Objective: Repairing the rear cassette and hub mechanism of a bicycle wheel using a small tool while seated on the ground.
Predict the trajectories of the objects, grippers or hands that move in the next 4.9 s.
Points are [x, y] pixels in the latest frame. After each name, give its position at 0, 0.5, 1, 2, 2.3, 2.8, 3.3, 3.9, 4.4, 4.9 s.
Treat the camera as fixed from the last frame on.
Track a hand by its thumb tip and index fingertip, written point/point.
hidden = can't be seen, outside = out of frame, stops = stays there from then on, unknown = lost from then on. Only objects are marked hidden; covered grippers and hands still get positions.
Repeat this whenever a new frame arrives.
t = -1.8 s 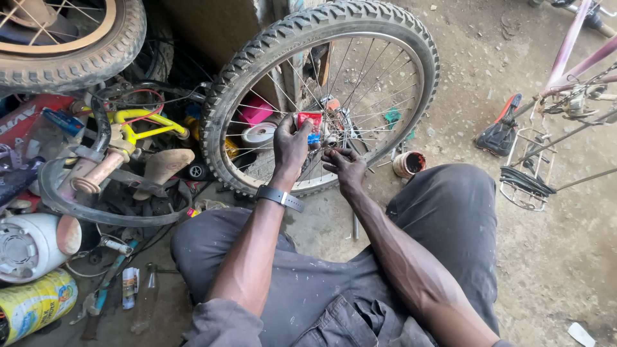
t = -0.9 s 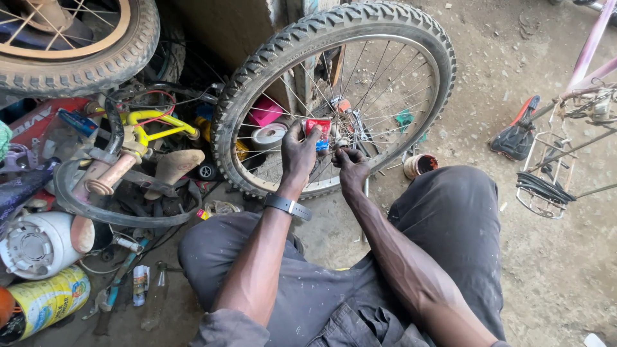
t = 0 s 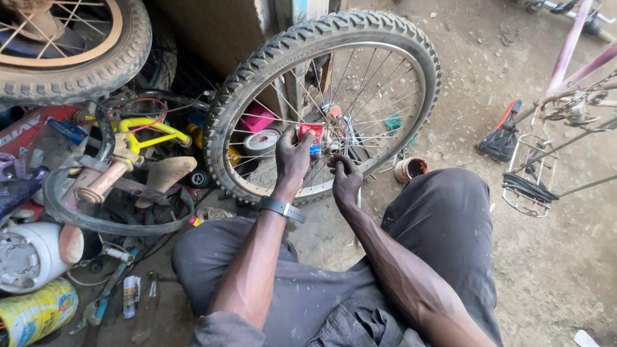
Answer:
small red and blue packet: [312, 138] [324, 138] [342, 130] [310, 170] [312, 173] [318, 181] [363, 233] [366, 218] [370, 219] [377, 218]
left hand: [313, 132]/[311, 134] [325, 135]/[311, 119] [345, 133]/[338, 127] [310, 161]/[306, 162] [317, 164]/[312, 164] [320, 178]/[315, 173] [373, 235]/[363, 230] [372, 222]/[363, 213] [371, 226]/[364, 212] [385, 228]/[379, 216]
right hand: [338, 161]/[334, 155] [363, 137]/[363, 139] [358, 135]/[354, 138] [350, 140]/[345, 113] [356, 143]/[353, 111] [387, 151]/[380, 140] [372, 217]/[367, 213] [378, 208]/[377, 203] [379, 224]/[374, 209] [378, 226]/[375, 212]

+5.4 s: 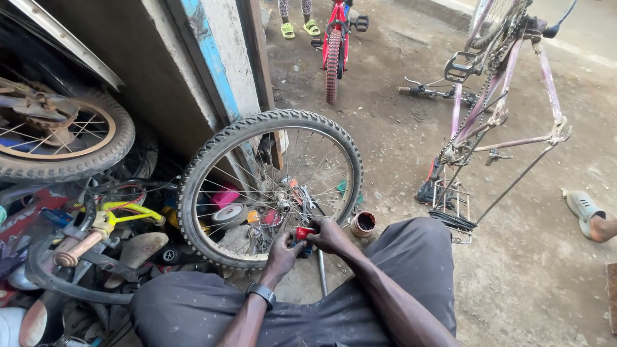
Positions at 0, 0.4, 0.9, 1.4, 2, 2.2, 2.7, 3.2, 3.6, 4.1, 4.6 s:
small red and blue packet: [305, 238] [306, 234] [304, 232] [305, 231] [300, 231] [300, 231] [299, 231] [296, 226] [289, 222] [289, 219] [270, 197]
left hand: [309, 242]/[304, 236] [307, 238]/[304, 232] [307, 236]/[305, 230] [305, 234]/[301, 229] [304, 227]/[303, 227] [302, 226]/[300, 227] [302, 226]/[300, 226] [294, 224]/[295, 221] [289, 218]/[288, 216] [289, 217]/[288, 214] [273, 188]/[269, 200]
right hand: [307, 238]/[308, 234] [309, 234]/[307, 232] [309, 230]/[309, 225] [311, 229]/[313, 226] [304, 228]/[305, 225] [306, 231]/[306, 224] [307, 228]/[307, 224] [300, 222]/[302, 220] [294, 218]/[295, 216] [293, 215]/[294, 213] [314, 196]/[312, 199]

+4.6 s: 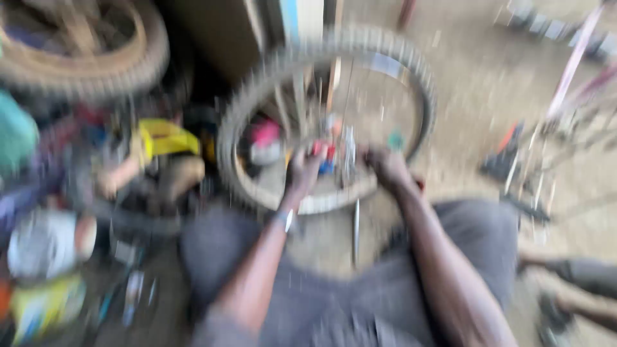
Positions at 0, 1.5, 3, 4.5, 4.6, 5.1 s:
small red and blue packet: [325, 156] [299, 129] [304, 132] stops
left hand: [330, 147]/[323, 159] [298, 123]/[297, 121] [304, 126]/[303, 123] stops
right hand: [372, 158]/[368, 160] [331, 169]/[336, 170] [332, 168]/[333, 170] [333, 163]/[333, 170] [334, 162]/[333, 170] [333, 169]/[332, 174]

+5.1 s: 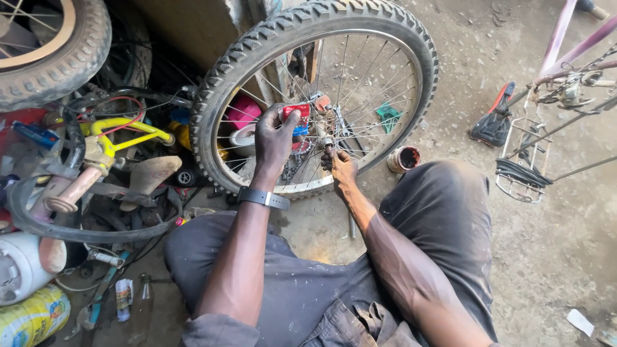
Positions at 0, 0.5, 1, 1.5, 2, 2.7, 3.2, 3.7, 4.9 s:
small red and blue packet: [298, 118] [310, 127] [319, 142] [307, 159] [311, 143] [321, 143] [313, 146] [306, 156] [283, 173]
left hand: [296, 111]/[294, 107] [303, 120]/[301, 124] [327, 136]/[321, 127] [308, 156]/[308, 150] [315, 140]/[311, 136] [318, 145]/[312, 137] [312, 142]/[307, 135] [310, 146]/[304, 139] [283, 162]/[278, 152]
right hand: [327, 147]/[327, 152] [324, 148]/[323, 154] [350, 143]/[351, 143] [326, 150]/[329, 152] [329, 148]/[329, 155] [333, 146]/[329, 151] [328, 152]/[328, 155] [348, 160]/[344, 164] [353, 166]/[351, 168]

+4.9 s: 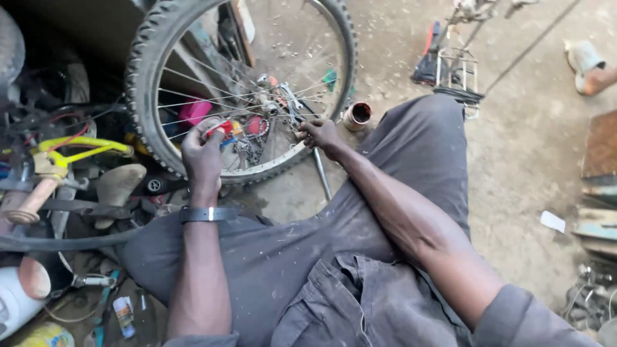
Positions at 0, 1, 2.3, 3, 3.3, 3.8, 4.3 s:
small red and blue packet: [221, 131] [225, 108] [274, 118] [325, 152] [328, 152] stops
left hand: [224, 127]/[218, 121] [224, 103]/[221, 102] [278, 119]/[276, 113] [288, 97]/[286, 94] [285, 94]/[284, 91] [225, 73]/[218, 69] [213, 59]/[206, 55]
right hand: [300, 125]/[300, 128] [274, 117]/[275, 123] [276, 112]/[279, 107] [329, 151]/[330, 151] [335, 151]/[337, 151] [310, 100]/[311, 107] [319, 61]/[314, 62]

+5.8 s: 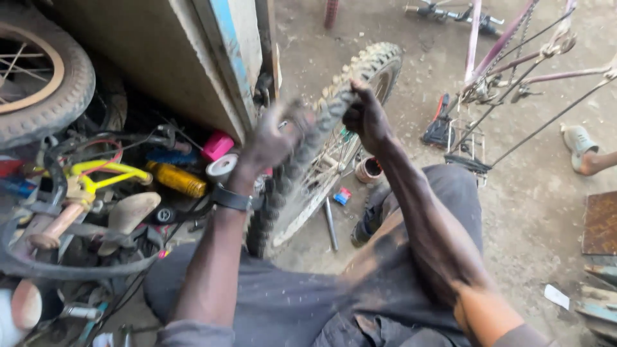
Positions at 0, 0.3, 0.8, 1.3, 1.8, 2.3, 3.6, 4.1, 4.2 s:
bicycle rear wheel with knobby tire: [323, 152] [339, 138] [361, 146] [373, 175] [327, 158] [315, 137] [300, 120] [273, 130] [271, 135]
left hand: [306, 118]/[302, 103] [356, 124]/[355, 97] [422, 128]/[361, 99] [431, 162]/[344, 132] [375, 172]/[297, 170] [327, 130]/[275, 126] [293, 133]/[288, 132] [259, 143]/[256, 144] [261, 143]/[256, 143]
right hand: [353, 79]/[355, 105] [371, 66]/[347, 74] [483, 132]/[467, 129] [407, 219]/[425, 237] [392, 156]/[390, 172] [370, 113]/[366, 130] [363, 76]/[352, 85] [321, 83]/[312, 89] [332, 93]/[323, 100]

